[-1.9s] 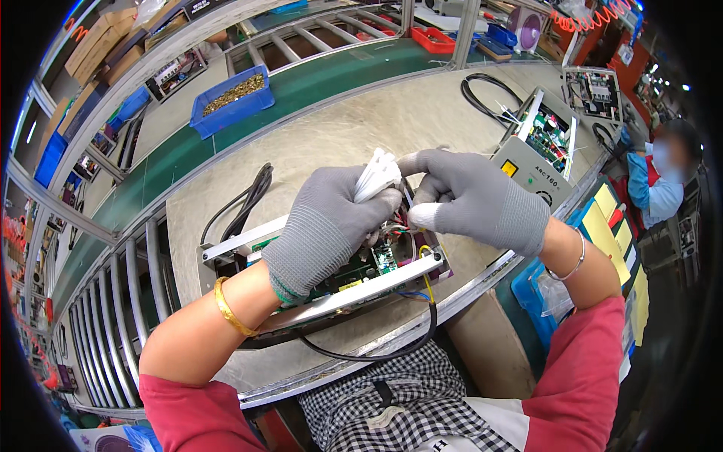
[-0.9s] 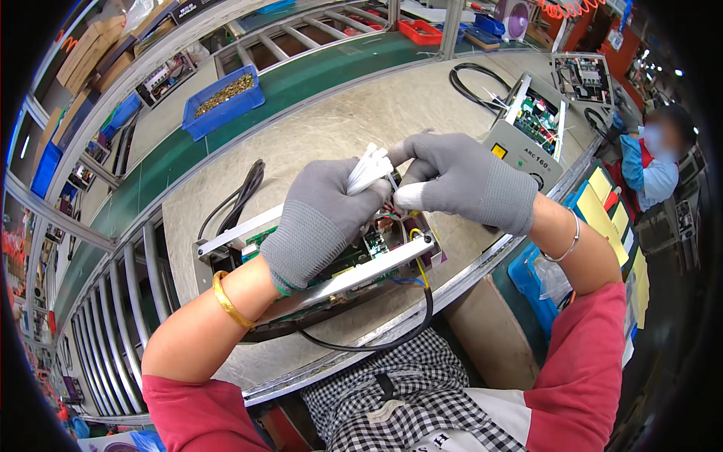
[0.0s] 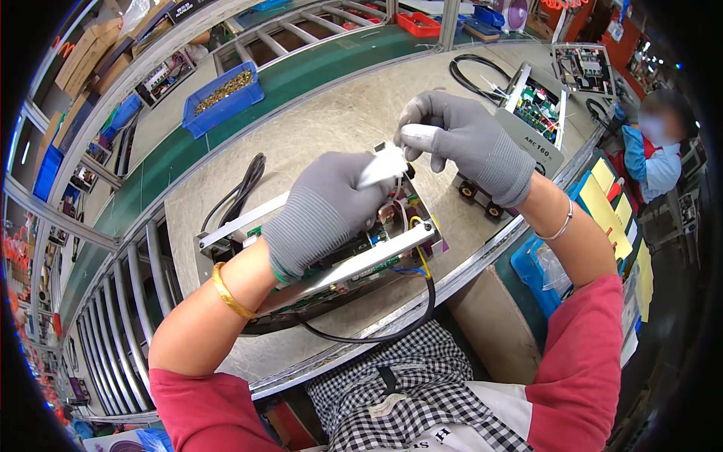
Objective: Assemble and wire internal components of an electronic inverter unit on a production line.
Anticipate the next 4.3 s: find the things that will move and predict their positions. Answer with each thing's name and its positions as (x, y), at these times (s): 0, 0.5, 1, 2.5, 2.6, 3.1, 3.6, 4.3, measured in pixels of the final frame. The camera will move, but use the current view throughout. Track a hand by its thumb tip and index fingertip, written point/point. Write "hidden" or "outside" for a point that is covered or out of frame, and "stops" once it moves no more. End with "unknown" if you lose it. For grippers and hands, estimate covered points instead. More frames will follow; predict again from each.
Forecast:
bundle of white cable ties: (384, 166) (395, 182) (383, 179) (338, 147) (341, 148) (332, 139) (325, 127) (345, 121)
white cable tie: (404, 158) (403, 149) (408, 150) (417, 149) stops
white cable tie: hidden hidden hidden hidden hidden (335, 119) (366, 77) (343, 145)
left hand: (386, 184)/(383, 193) (402, 194)/(379, 199) (385, 195)/(376, 189) (361, 175)/(335, 169) (360, 178)/(337, 170) (354, 171)/(343, 165) (343, 157)/(332, 149) (339, 157)/(330, 167)
right hand: (407, 134)/(404, 131) (408, 118)/(402, 111) (409, 122)/(406, 116) (402, 128)/(399, 97) (388, 147)/(384, 117) (345, 129)/(341, 120) (390, 30)/(379, 34) (373, 175)/(353, 174)

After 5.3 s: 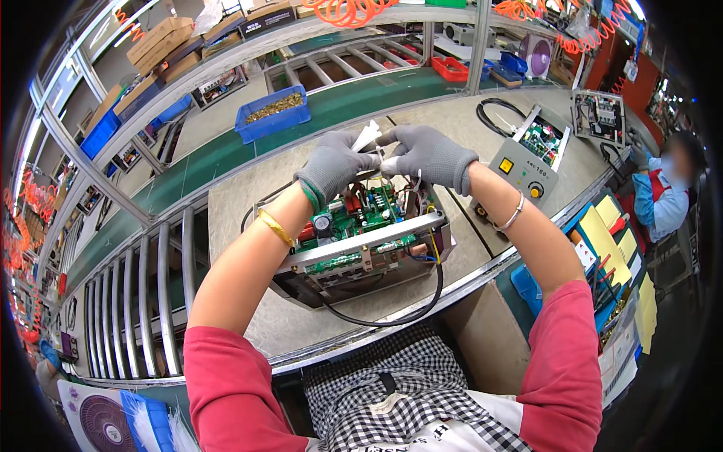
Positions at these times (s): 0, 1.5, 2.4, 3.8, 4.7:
bundle of white cable ties: (366, 137) (367, 157) (351, 304) (408, 255) (376, 305)
thick black power cable: (395, 323) (395, 323) (401, 280) (432, 260) (396, 279)
left hand: (378, 161)/(373, 155) (373, 179)/(370, 173) (344, 311)/(348, 293) (426, 251)/(432, 255) (389, 309)/(396, 301)
right hand: (389, 166)/(384, 142) (391, 166)/(390, 160) (399, 290)/(390, 282) (437, 246)/(454, 216) (424, 288)/(427, 269)

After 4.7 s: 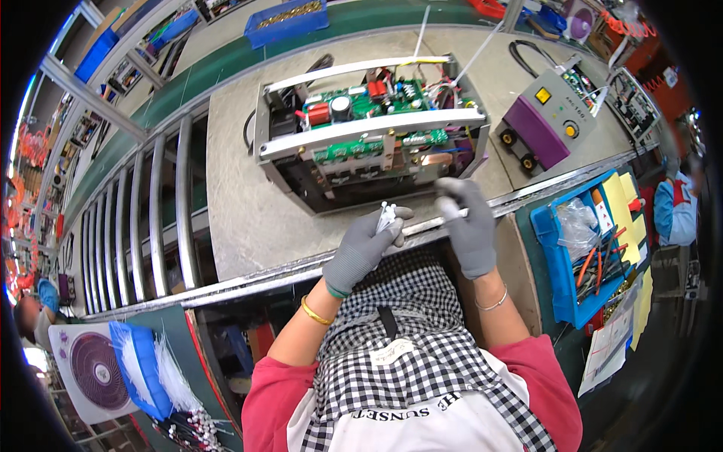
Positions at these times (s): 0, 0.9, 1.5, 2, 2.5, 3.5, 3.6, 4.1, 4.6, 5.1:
bundle of white cable ties: (386, 217) (333, 204) (337, 198) (337, 196) (340, 211) (343, 241) (340, 244) (314, 211) (318, 205) (299, 219)
white cable tie: (432, 224) (362, 190) (352, 188) (351, 188) hidden hidden hidden (345, 206) (338, 209) (343, 213)
thick black power cable: (412, 190) (385, 198) (371, 183) (370, 183) hidden hidden hidden hidden hidden hidden
left hand: (401, 222)/(409, 216) (337, 209)/(334, 214) (340, 199)/(334, 196) (339, 200)/(334, 202) (334, 223)/(327, 217) (334, 205)/(339, 206) (337, 208)/(342, 212) (322, 210)/(307, 211) (322, 201)/(308, 197) (305, 217)/(299, 209)
right hand: (444, 203)/(450, 182) (390, 194)/(392, 189) (373, 190)/(374, 183) (365, 192)/(366, 185) (353, 203)/(356, 192) (350, 212)/(351, 204) (352, 211)/(351, 204) (360, 211)/(359, 205) (347, 207)/(344, 217) (365, 217)/(358, 215)

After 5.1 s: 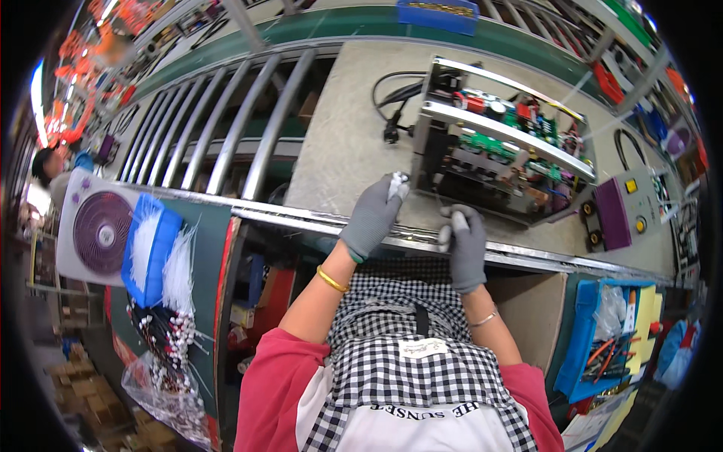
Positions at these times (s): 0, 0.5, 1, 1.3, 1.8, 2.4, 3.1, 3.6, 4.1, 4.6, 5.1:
bundle of white cable ties: (398, 185) (221, 265) (149, 332) (135, 342) (153, 321) (215, 284) (475, 179) (466, 157) (479, 130) stops
black wire harness with white connectors: hidden hidden hidden hidden (153, 334) (252, 245) (528, 211) (547, 166) (544, 140) stops
left hand: (406, 186)/(400, 178) (233, 259)/(240, 250) (156, 330)/(151, 333) (142, 337)/(140, 341) (160, 326)/(157, 333) (239, 280)/(243, 277) (507, 186)/(511, 183) (497, 157)/(502, 138) (502, 132)/(502, 109) stops
right hand: (457, 213)/(450, 209) (383, 233)/(378, 234) (322, 275)/(319, 275) (328, 279)/(325, 278) (339, 286)/(335, 282) (355, 254)/(341, 241) (546, 241)/(547, 221) (567, 188)/(570, 180) (567, 177)/(566, 169) (566, 179)/(564, 173) (574, 180)/(573, 174)

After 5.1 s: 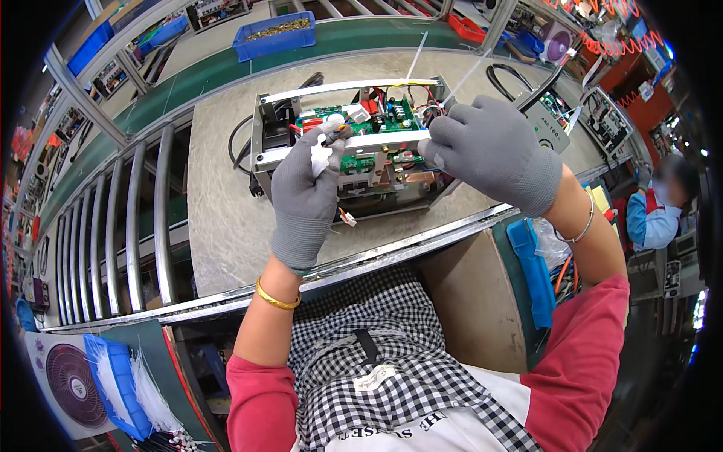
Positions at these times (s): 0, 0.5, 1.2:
black wire harness with white connectors: (398, 131) (390, 147) (388, 150)
right hand: (446, 154)/(442, 148) (428, 164)/(426, 155) (418, 178)/(412, 159)

